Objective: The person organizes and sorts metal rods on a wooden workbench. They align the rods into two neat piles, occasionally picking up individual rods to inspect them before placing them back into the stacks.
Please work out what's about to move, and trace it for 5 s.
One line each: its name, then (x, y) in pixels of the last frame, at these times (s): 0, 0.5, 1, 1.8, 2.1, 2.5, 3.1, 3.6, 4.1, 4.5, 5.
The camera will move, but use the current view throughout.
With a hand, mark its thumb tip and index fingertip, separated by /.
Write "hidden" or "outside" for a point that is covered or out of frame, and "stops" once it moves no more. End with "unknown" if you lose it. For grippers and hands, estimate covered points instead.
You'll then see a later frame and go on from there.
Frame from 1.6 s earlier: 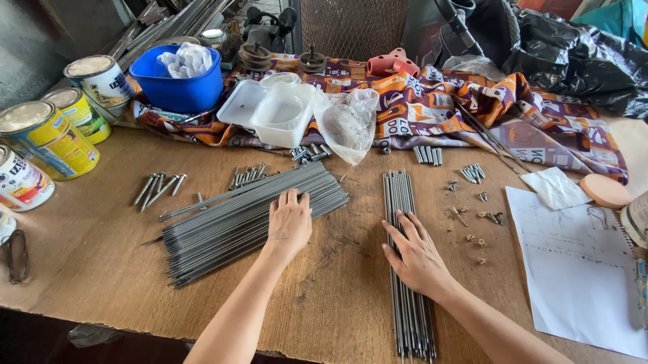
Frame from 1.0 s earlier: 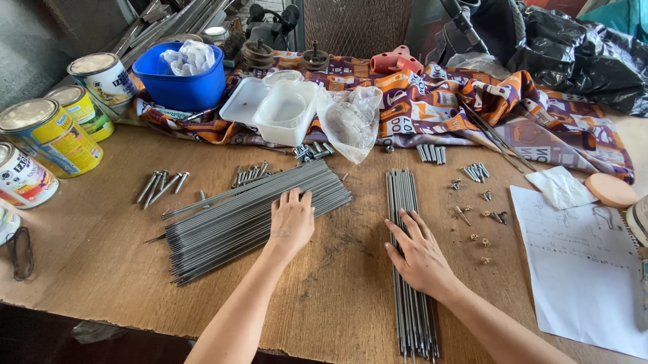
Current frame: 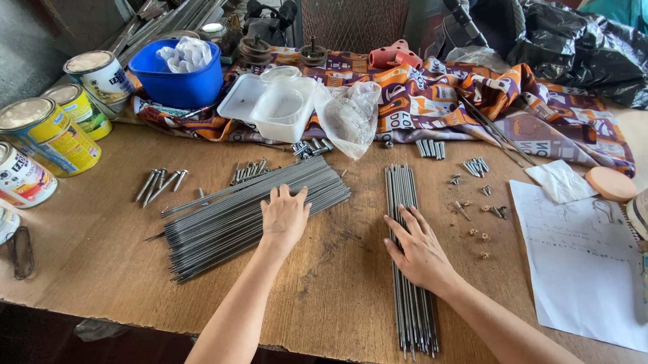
left hand: (308, 209)/(303, 194) (307, 207)/(297, 200) (308, 206)/(297, 203) (308, 206)/(303, 199) (309, 207)/(303, 199) (310, 209)/(303, 199) outside/(439, 334) (411, 354)/(446, 331) (421, 337)/(439, 333) (422, 337)/(445, 329) (422, 340)/(445, 324)
right hand: (386, 240)/(384, 217) (385, 240)/(385, 218) (385, 239)/(384, 217) (389, 243)/(386, 218) (391, 241)/(386, 218) (389, 244)/(387, 218) (388, 219)/(392, 201) (387, 159)/(388, 159) (382, 172)/(385, 167) (385, 167)/(384, 165) (388, 160)/(379, 163)

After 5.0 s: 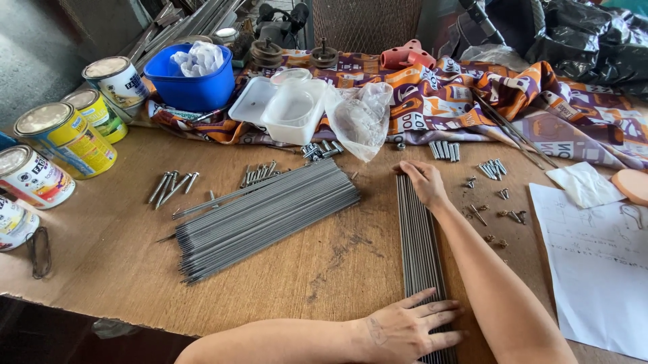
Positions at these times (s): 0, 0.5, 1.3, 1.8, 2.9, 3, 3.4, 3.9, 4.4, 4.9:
left hand: (438, 351)/(463, 335) (438, 359)/(467, 335) (437, 344)/(464, 330) (440, 351)/(465, 332) (443, 356)/(452, 359) (441, 357)/(453, 359) (441, 359)/(454, 358) (444, 359)/(453, 356) (444, 359)/(454, 356) (443, 355)/(452, 326)
right hand: (402, 163)/(392, 166) (404, 161)/(391, 166) (403, 159)/(396, 164) (403, 160)/(392, 165) (407, 158)/(397, 163) (413, 156)/(402, 163) (396, 162)/(394, 166) (385, 177)/(390, 171) (393, 181)/(391, 172) (393, 187)/(391, 172)

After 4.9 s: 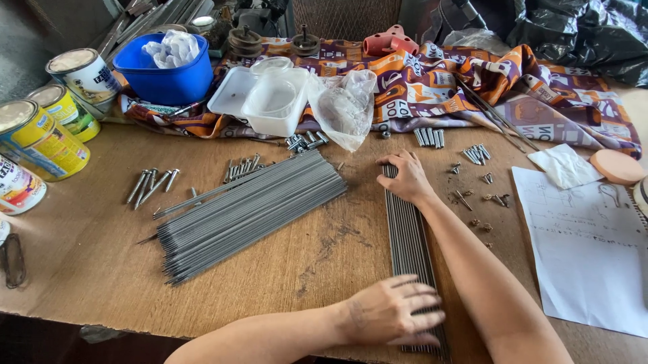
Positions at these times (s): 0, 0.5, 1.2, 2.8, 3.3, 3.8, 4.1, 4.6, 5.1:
narrow bundle of gray metal rods: (410, 250) (414, 253) (413, 254) (412, 259) (412, 258) (414, 256) (413, 252) (416, 249) (426, 249)
left hand: (435, 347)/(442, 316) (396, 260)/(401, 252) (388, 250)/(394, 231) (385, 255)/(398, 236) (383, 255)/(394, 234) (397, 269)/(396, 231) (369, 237)/(379, 214) (373, 238)/(378, 216) (368, 231)/(370, 208)
right hand: (380, 178)/(378, 162) (383, 177)/(381, 163) (426, 239)/(423, 227) unknown

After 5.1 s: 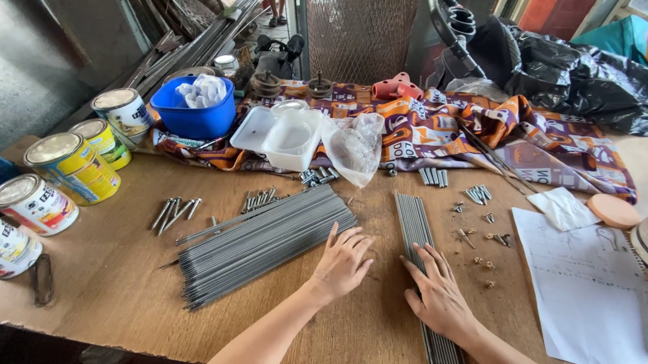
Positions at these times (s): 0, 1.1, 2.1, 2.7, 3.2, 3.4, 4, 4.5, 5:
left hand: (371, 261)/(373, 240) (404, 286)/(403, 264) (383, 260)/(383, 245) (378, 260)/(378, 243) (377, 261)/(377, 248) stops
right hand: (410, 290)/(403, 260) (394, 210)/(399, 193) (399, 202)/(398, 192) (400, 201)/(406, 191) (409, 188)/(410, 193) (420, 181)/(409, 181) (400, 201)/(402, 192) (400, 200)/(405, 196) (401, 201)/(409, 196)

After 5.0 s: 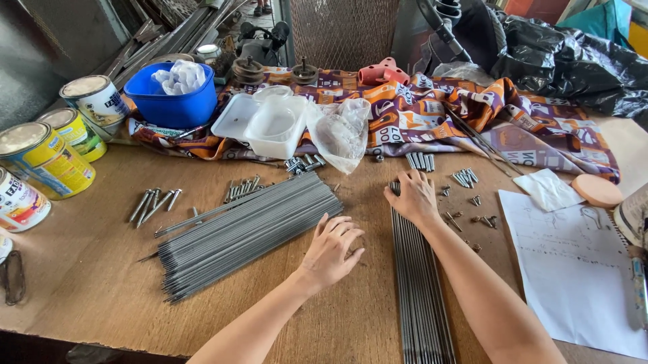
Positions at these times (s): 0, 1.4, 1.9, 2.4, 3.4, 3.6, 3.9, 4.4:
left hand: (362, 252)/(361, 236) (359, 254)/(359, 236) (361, 249)/(360, 234) (358, 246)/(357, 228) (335, 225)/(322, 195) (337, 223)/(323, 195) (343, 225)/(329, 198) (346, 226)/(325, 192)
right hand: (388, 187)/(396, 182) (386, 232)/(394, 208) (399, 262)/(393, 232) (401, 262)/(397, 233) (400, 260)/(396, 234) (398, 259)/(397, 233) (397, 256)/(399, 233) (402, 242)/(409, 222)

